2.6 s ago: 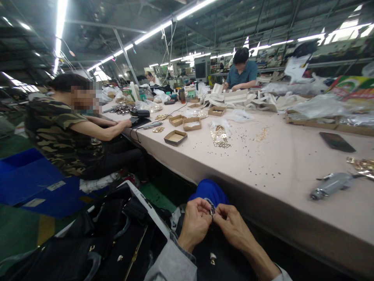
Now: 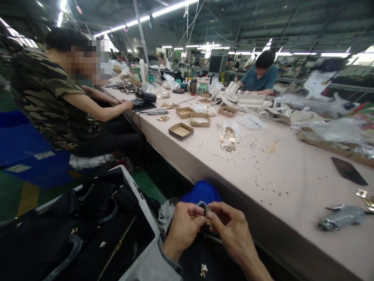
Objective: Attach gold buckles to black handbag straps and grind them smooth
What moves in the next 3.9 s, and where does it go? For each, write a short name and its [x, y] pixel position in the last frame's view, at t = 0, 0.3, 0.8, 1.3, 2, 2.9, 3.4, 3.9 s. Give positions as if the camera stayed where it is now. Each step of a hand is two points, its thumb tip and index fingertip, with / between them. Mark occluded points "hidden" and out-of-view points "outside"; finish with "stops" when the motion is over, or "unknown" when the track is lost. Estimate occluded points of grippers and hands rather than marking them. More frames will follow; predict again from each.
black handbag: [209, 264] [207, 266] [206, 265] [209, 267] [211, 266] [231, 266] [229, 264] [223, 262]
gold buckle: [208, 217] [207, 219] [206, 218] [206, 221] [208, 222] [216, 222] [214, 217] [211, 214]
left hand: [206, 219]/[207, 216] [205, 219]/[208, 218] [207, 222]/[213, 218] [207, 223]/[213, 217] [209, 219]/[215, 216] [214, 222]/[220, 229] [213, 218]/[217, 219] [209, 216]/[213, 215]
right hand: [208, 212]/[206, 209] [207, 215]/[206, 212] [208, 215]/[206, 213] [208, 229]/[204, 214] [209, 218]/[205, 218] [223, 224]/[215, 219] [220, 219]/[212, 213] [215, 214]/[210, 206]

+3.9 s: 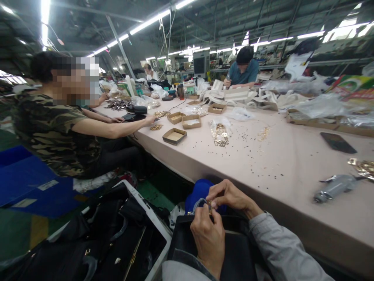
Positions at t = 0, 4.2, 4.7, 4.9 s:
gray corded rotary tool: [335, 188] outside outside outside
right hand: [213, 207]/[208, 201] outside outside outside

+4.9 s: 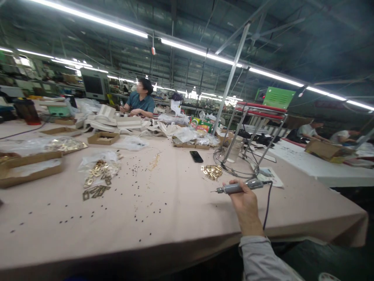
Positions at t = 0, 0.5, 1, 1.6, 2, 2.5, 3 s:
gray corded rotary tool: [240, 187] [178, 253] [153, 277] outside outside outside outside
right hand: [238, 180]/[239, 182] [182, 237]/[181, 231] [156, 259]/[155, 257] [153, 263]/[153, 260] outside/[153, 265] outside/[159, 280] outside

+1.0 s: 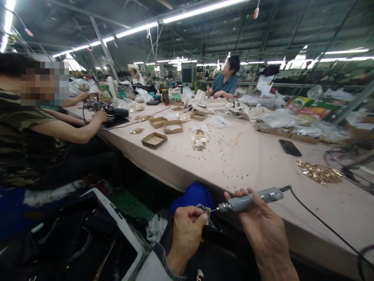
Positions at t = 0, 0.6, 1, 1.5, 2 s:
black handbag: [213, 261] [214, 262] [214, 264] [219, 269] [219, 271]
gold buckle: [207, 214] [209, 215] [209, 217] [213, 220] [213, 221]
gray corded rotary tool: [251, 201] [250, 201] [256, 205] [274, 213] [281, 224]
left hand: [207, 215]/[209, 220] [208, 214]/[210, 220] [210, 213]/[211, 222] [214, 216]/[215, 226] [216, 217]/[216, 227]
right hand: [255, 192]/[252, 192] [253, 193]/[251, 193] [256, 198]/[256, 193] [264, 209]/[267, 199] [261, 222]/[269, 206]

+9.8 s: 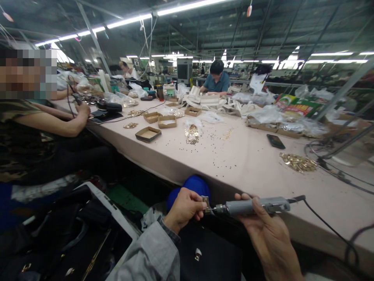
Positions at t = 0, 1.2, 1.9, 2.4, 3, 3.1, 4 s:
black handbag: [209, 253] [209, 253] [208, 255] [208, 258] [210, 261] [210, 259] [208, 257]
gray corded rotary tool: [254, 207] [259, 210] [252, 209] [235, 204] [222, 203] [224, 195] [265, 191]
left hand: [208, 206]/[204, 208] [205, 207]/[203, 209] [207, 209]/[205, 211] [207, 214]/[205, 218] [214, 209]/[203, 220] [212, 211]/[202, 217] [207, 212]/[201, 211]
right hand: [255, 197]/[253, 197] [249, 207]/[256, 197] [233, 213]/[241, 197] [223, 219]/[221, 202] [217, 227]/[206, 209] [220, 219]/[209, 197] [262, 185]/[263, 181]

